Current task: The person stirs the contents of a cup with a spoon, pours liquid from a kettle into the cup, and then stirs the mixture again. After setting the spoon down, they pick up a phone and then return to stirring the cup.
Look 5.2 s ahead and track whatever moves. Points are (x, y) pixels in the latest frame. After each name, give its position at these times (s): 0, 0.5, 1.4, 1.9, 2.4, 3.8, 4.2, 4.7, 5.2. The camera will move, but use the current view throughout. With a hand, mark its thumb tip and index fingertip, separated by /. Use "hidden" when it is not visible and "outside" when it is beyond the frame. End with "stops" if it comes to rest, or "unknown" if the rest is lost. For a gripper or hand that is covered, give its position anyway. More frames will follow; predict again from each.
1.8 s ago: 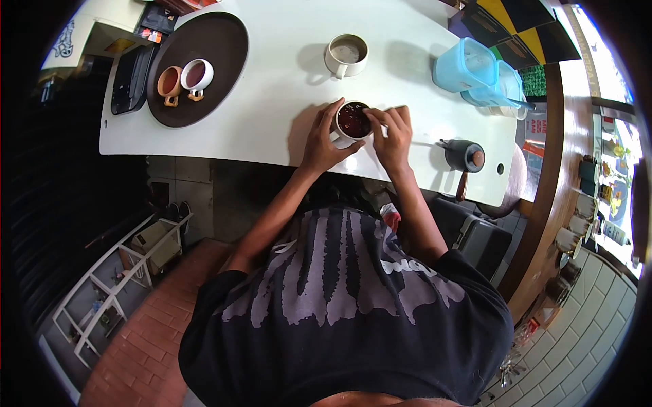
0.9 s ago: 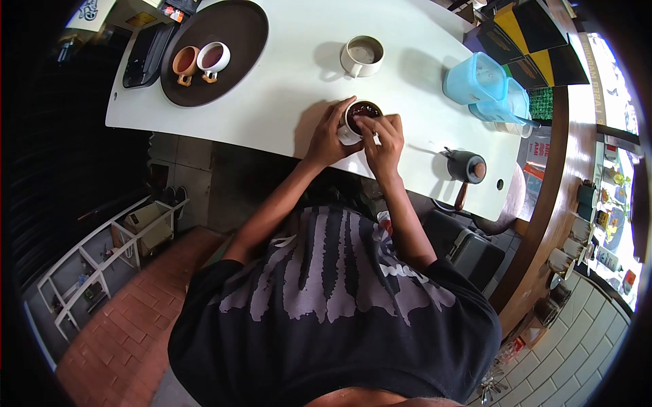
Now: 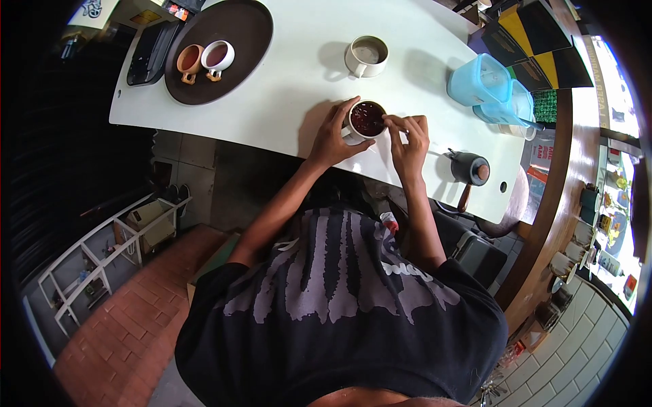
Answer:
metal spoon: (383, 122) (382, 114) (368, 124) (372, 129) (379, 126) (364, 120) (373, 129) (382, 122) (386, 120)
right hand: (384, 121)/(383, 114) (380, 113)/(380, 107) (362, 119)/(362, 112) (372, 130)/(371, 122) (380, 128)/(379, 120) (365, 120)/(368, 111) (373, 131)/(375, 123) (381, 124)/(382, 116) (388, 122)/(388, 116)

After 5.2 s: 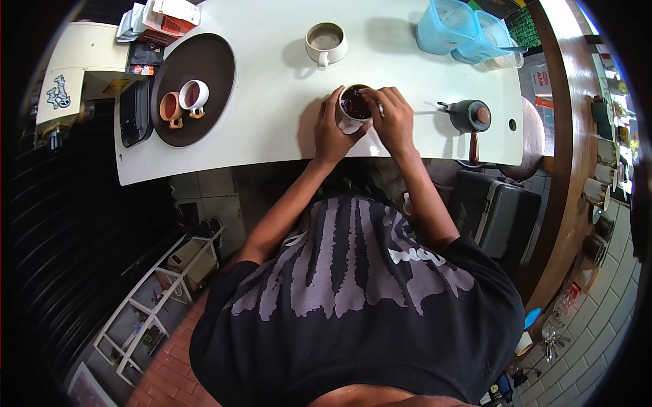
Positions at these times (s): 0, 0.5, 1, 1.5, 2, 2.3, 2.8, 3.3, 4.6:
white mug of dark red drink: (356, 106) (373, 106) stops
metal spoon: (364, 97) (374, 97) (376, 103) (378, 110) (382, 108) (377, 98) (372, 104) (387, 112) (367, 109)
left hand: (371, 122)/(341, 85) (386, 122)/(360, 84) (387, 123)/(359, 85) (387, 124)/(359, 84) (386, 123)/(360, 85) (385, 125)/(361, 84) (378, 127)/(363, 85) stops
right hand: (367, 97)/(364, 92) (374, 98)/(371, 91) (374, 101)/(372, 94) (374, 110)/(370, 101) (383, 109)/(381, 102) (376, 97)/(374, 90) (373, 99)/(373, 92) (386, 113)/(395, 109) (485, 110)/(487, 120)

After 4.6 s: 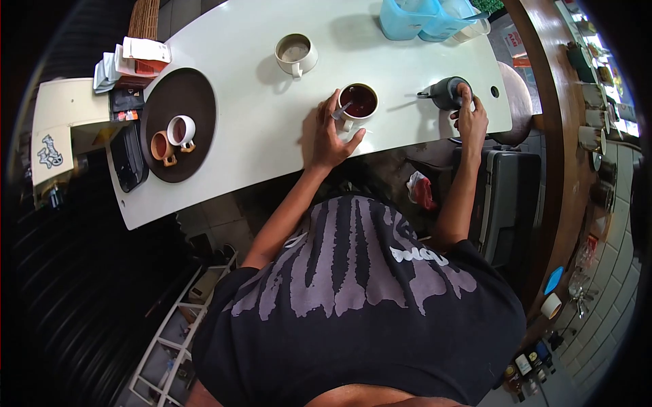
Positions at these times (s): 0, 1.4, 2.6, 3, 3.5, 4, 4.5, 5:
white mug of dark red drink: (358, 105) (358, 106) (360, 105) (370, 96) stops
black gooseneck kettle with wooden handle: (448, 95) (432, 92) (432, 94) (450, 86) stops
black kettle lid with wooden knob: (459, 91) (441, 85) (442, 89) (459, 81) stops
left hand: (363, 128)/(335, 89) (363, 126)/(337, 88) (367, 127)/(337, 88) (367, 128)/(337, 88) (360, 162)/(364, 125) (381, 323)/(381, 310) (395, 316)/(360, 321) (389, 314)/(360, 322)
right hand: (464, 84)/(468, 93) (467, 83)/(456, 91) (447, 94)/(465, 103) (451, 165)/(470, 166) (425, 245)/(424, 239) (396, 320)/(407, 302) (363, 322)/(378, 295) (373, 312)/(376, 296)

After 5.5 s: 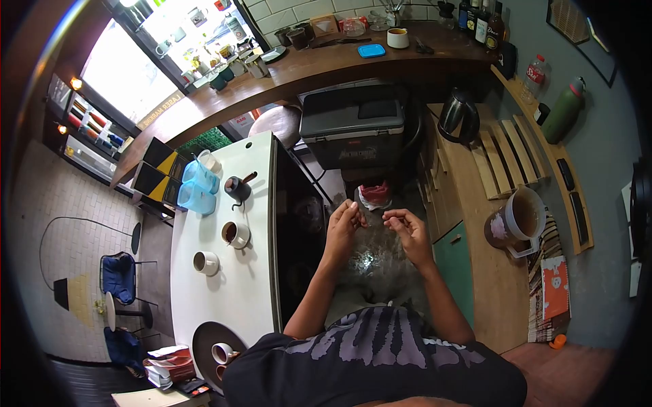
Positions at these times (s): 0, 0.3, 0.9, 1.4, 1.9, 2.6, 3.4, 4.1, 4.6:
metal spoon: (231, 241) (231, 241) (231, 241) (231, 241) (231, 241) (231, 241) (231, 241) (228, 250) (220, 248)
black gooseneck kettle with wooden handle: (238, 189) (238, 189) (238, 189) (238, 189) (238, 189) (238, 189) (230, 198) (224, 202) (220, 207)
black kettle lid with wooden knob: (231, 185) (231, 185) (231, 185) (231, 185) (231, 185) (231, 185) (223, 194) (218, 199) (215, 205)
left hand: (353, 200)/(356, 214) (329, 203)/(331, 216) (322, 190)/(328, 194) (321, 226)/(314, 217) (235, 232)/(233, 235) (229, 243)/(211, 260) (235, 246)/(225, 258) (222, 248)/(229, 259) (213, 252)/(219, 264)
right hand: (391, 217)/(386, 213) (386, 208)/(378, 228) (373, 205)/(360, 210) (385, 226)/(374, 228) (305, 204)/(297, 211) (231, 176)/(237, 159) (218, 191)/(228, 178) (215, 198)/(224, 179) (213, 205)/(221, 184)

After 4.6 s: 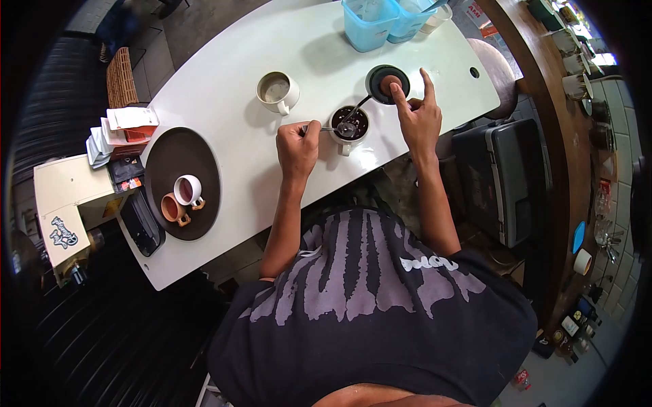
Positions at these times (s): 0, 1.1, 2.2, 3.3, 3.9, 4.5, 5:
metal spoon: (328, 129) (348, 132) (340, 127) (334, 120) stops
black gooseneck kettle with wooden handle: (387, 85) (393, 88) (403, 87) (403, 86) (404, 85) (402, 88) (410, 93)
black kettle lid with wooden knob: (389, 83) (396, 86) (403, 84) (403, 84) (401, 82) (399, 84) (411, 86)
left hand: (315, 119)/(306, 142) (355, 150)/(340, 153) (339, 119)/(319, 133) (328, 108)/(309, 129) (322, 107)/(309, 131) (320, 107)/(312, 131) (333, 108)/(320, 129)
right hand: (390, 84)/(422, 71) (397, 84)/(425, 73) (403, 85)/(435, 73) (402, 86)/(428, 77) (398, 85)/(429, 73) (397, 87)/(428, 74) (415, 82)/(431, 83)

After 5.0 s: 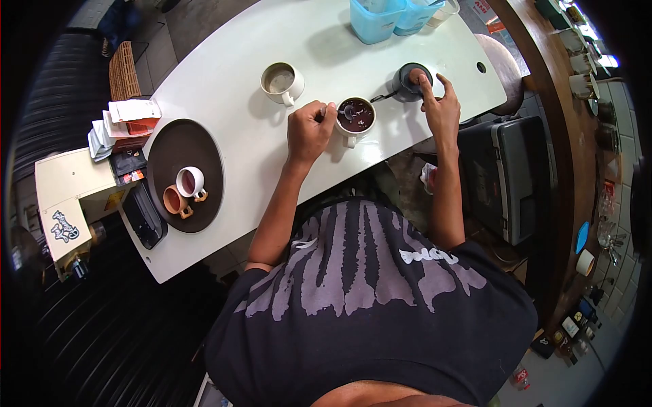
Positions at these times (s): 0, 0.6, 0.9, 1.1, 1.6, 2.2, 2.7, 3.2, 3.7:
metal spoon: (337, 112) (334, 119) (325, 120) (265, 133) stops
black gooseneck kettle with wooden handle: (412, 83) (415, 87) (392, 79) (392, 79) (392, 79) (392, 79) (392, 79) (355, 90) (366, 91)
black kettle lid with wooden knob: (416, 78) (423, 83) (417, 82) (410, 83) (421, 60) (401, 68) (394, 76) (386, 83) (385, 86)
left hand: (334, 100)/(320, 121) (339, 109)/(326, 126) (324, 113)/(316, 132) (296, 128)/(310, 132) (264, 147)/(286, 139) (242, 146)/(264, 139) (252, 160)/(257, 151) (358, 111)/(373, 123) (352, 114)/(367, 126)
right hand: (419, 74)/(437, 76) (423, 83)/(444, 81) (413, 86)/(427, 71) (408, 86)/(420, 75) (421, 56)/(429, 53) (408, 61)/(411, 66) (404, 70)/(393, 73) (393, 79)/(387, 78) (389, 81)/(387, 80)

